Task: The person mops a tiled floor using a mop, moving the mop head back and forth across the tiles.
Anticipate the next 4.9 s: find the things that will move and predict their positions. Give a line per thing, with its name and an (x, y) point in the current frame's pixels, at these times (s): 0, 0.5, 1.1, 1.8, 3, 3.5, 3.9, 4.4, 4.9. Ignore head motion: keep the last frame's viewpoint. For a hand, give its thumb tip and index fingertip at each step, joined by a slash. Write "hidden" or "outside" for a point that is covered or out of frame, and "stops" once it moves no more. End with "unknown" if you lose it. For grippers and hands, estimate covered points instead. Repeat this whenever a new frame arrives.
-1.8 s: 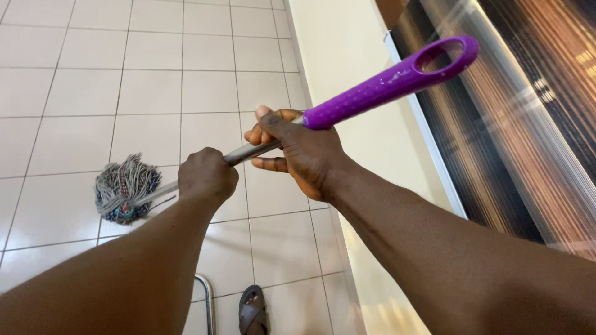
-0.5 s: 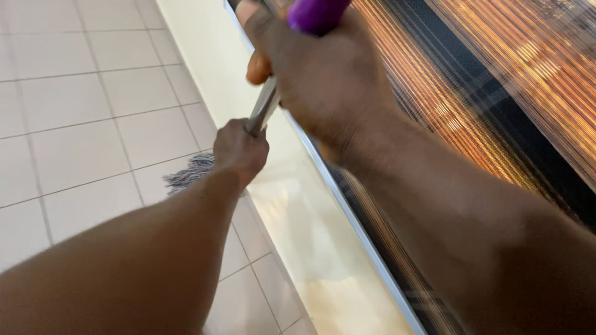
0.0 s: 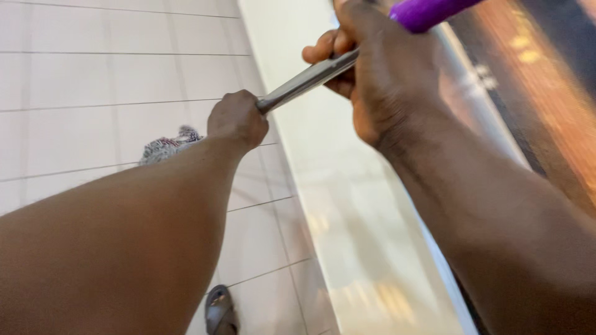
string mop with purple handle: (273, 100) (62, 163) outside outside outside outside outside outside outside
left hand: (262, 116)/(255, 117) (78, 179)/(56, 177) (2, 206)/outside outside outside outside outside outside outside
right hand: (346, 3)/(346, 38) (32, 127)/(43, 140) outside unknown

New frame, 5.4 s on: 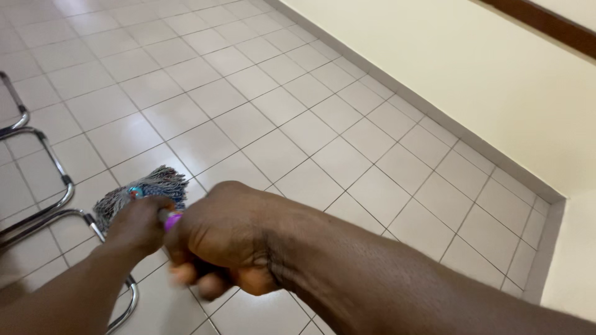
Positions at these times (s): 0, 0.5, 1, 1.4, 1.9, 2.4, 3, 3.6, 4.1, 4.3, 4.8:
string mop with purple handle: (162, 215) (180, 188) (276, 192) (344, 193) (304, 178) (216, 193) (200, 198) (236, 162) (263, 157) (283, 155) (350, 155)
left hand: (180, 218)/(170, 215) (205, 215)/(200, 196) (290, 222)/(293, 218) (344, 231)/(344, 229) (316, 215)/(317, 216) (253, 214)/(254, 208) (234, 216)/(232, 210) (245, 195)/(246, 188) (272, 186)/(275, 182) (291, 186)/(294, 183) (351, 187)/(354, 180)
right hand: (166, 255)/(173, 256) (211, 226)/(219, 237) (324, 247)/(327, 252) (376, 284)/(381, 288) (336, 261)/(338, 262) (264, 240)/(273, 243) (222, 227)/(223, 242) (258, 197)/(256, 199) (296, 193)/(297, 196) (314, 191)/(315, 192) (378, 185)/(376, 186)

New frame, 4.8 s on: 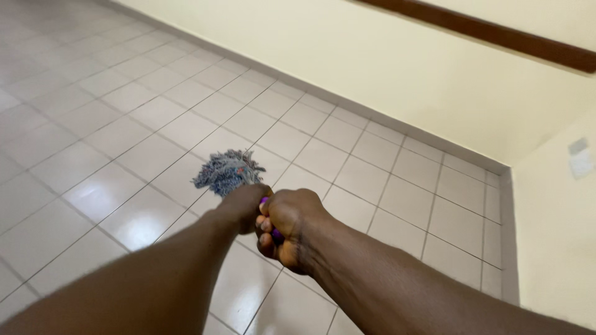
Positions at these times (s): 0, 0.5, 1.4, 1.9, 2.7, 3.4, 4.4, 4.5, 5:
string mop with purple handle: (246, 184) (317, 181) (226, 187) (252, 183) (351, 188) (336, 178) (399, 214) (396, 208) (346, 212)
left hand: (266, 213)/(270, 205) (331, 199)/(330, 208) (253, 215)/(252, 212) (264, 208)/(262, 201) (347, 193)/(353, 196) (331, 198)/(333, 198) (390, 244)/(392, 235) (386, 242)/(390, 234) (342, 243)/(343, 233)
right hand: (267, 208)/(264, 209) (329, 215)/(328, 224) (281, 227)/(280, 227) (286, 208)/(286, 210) (333, 193)/(330, 194) (322, 184)/(325, 187) (400, 244)/(402, 252) (392, 245)/(393, 253) (341, 255)/(340, 259)

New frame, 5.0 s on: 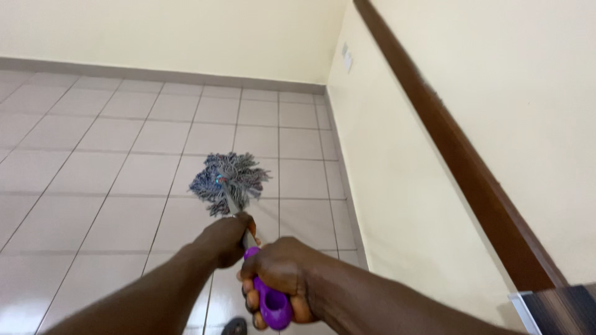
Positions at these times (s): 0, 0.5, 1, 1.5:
string mop with purple handle: (237, 214) (212, 218) (212, 229) (191, 250)
left hand: (251, 243)/(248, 232) (234, 234)/(236, 239) (234, 260)/(234, 253) (223, 283)/(215, 275)
right hand: (240, 270)/(242, 274) (225, 261)/(229, 262) (231, 287)/(230, 280) (247, 307)/(248, 296)

